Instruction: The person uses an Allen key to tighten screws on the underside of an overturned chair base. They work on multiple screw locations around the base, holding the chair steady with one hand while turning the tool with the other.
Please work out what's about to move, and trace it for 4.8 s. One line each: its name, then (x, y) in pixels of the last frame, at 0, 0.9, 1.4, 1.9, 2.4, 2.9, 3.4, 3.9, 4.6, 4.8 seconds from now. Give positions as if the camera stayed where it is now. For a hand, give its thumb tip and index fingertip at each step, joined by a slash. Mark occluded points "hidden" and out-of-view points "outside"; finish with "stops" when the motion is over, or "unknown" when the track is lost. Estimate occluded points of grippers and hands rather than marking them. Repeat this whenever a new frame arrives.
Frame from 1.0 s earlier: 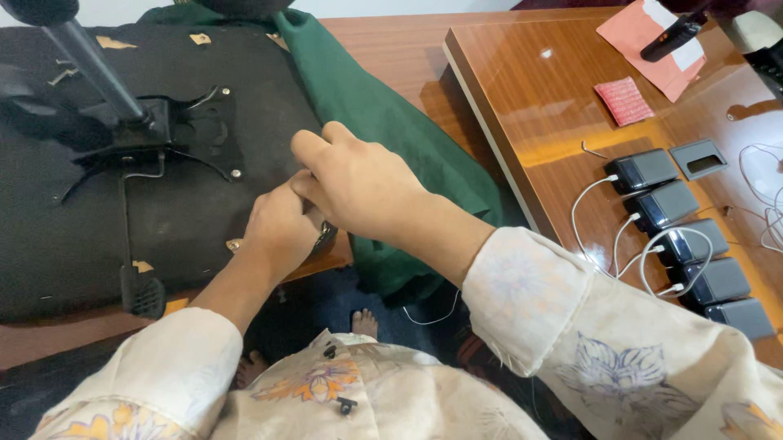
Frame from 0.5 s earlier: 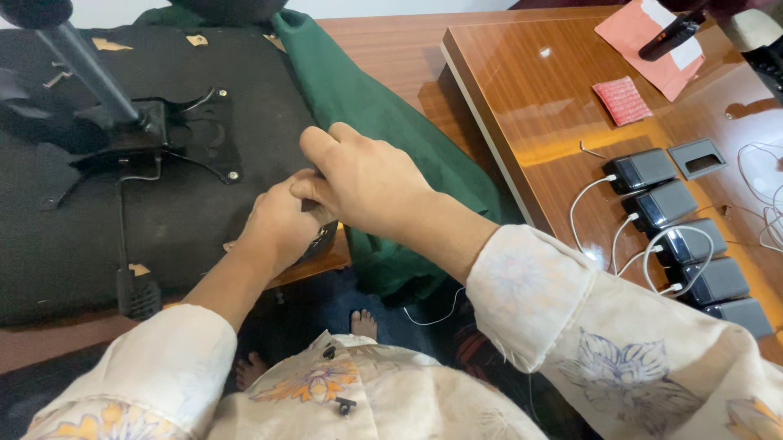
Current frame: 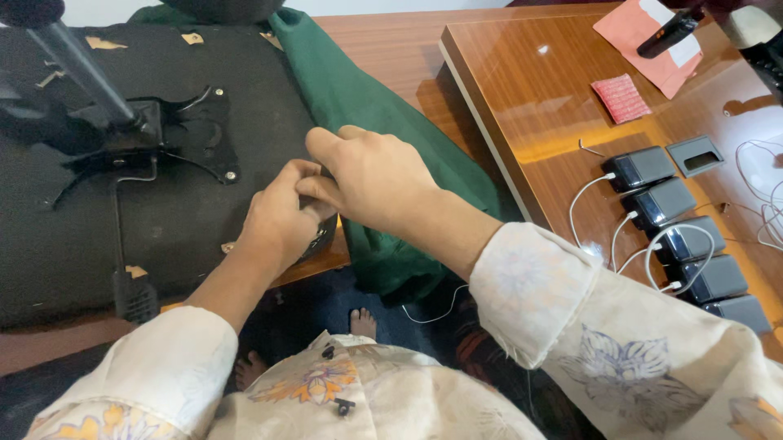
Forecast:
dark-handled hex key tool: (325, 174) (303, 179) (305, 185) (303, 185) (325, 171) (320, 176) (300, 179) (309, 174) (306, 175) (310, 170)
left hand: (334, 200)/(321, 175) (311, 191)/(319, 170) (310, 200)/(318, 174) (315, 196)/(317, 179) (338, 209)/(325, 192) (334, 204)/(328, 194) (311, 196)/(312, 178) (324, 197)/(324, 179) (314, 197)/(318, 176) (323, 198)/(321, 183)
right hand: (306, 185)/(327, 161) (311, 190)/(313, 161) (314, 197)/(306, 172) (314, 194)/(308, 165) (309, 184)/(330, 156) (299, 184)/(334, 166) (296, 179)/(311, 161) (306, 187)/(316, 165) (301, 183)/(315, 163) (300, 176)/(312, 159)

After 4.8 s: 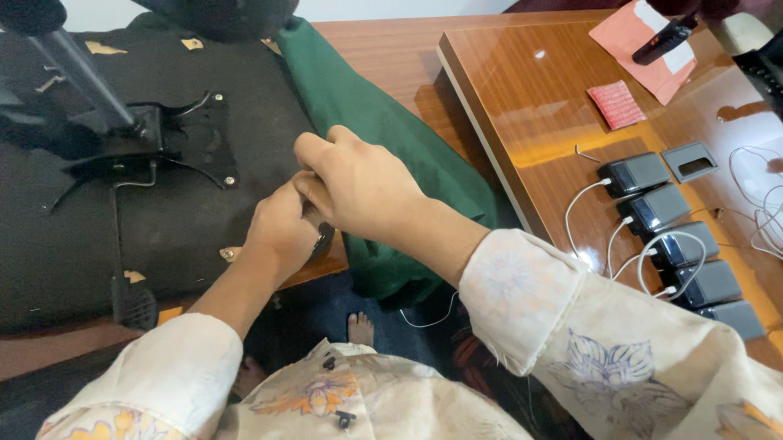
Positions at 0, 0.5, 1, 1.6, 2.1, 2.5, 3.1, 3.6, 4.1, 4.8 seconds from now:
dark-handled hex key tool: (312, 176) (304, 177) (315, 170) (311, 167) (314, 168) (312, 169) (305, 172) (289, 173) (260, 202) (288, 179)
left hand: (325, 204)/(323, 189) (314, 202)/(313, 165) (325, 201)/(328, 185) (343, 203)/(334, 175) (338, 196)/(328, 177) (331, 197)/(325, 178) (320, 198)/(322, 172) (303, 207)/(303, 192) (268, 224)/(278, 211) (307, 207)/(307, 184)
right hand: (301, 182)/(314, 166) (306, 189)/(294, 164) (309, 174)/(302, 148) (308, 174)/(297, 139) (318, 179)/(303, 145) (312, 183)/(303, 153) (305, 189)/(301, 154) (275, 181)/(298, 146) (261, 209)/(255, 174) (289, 196)/(276, 165)

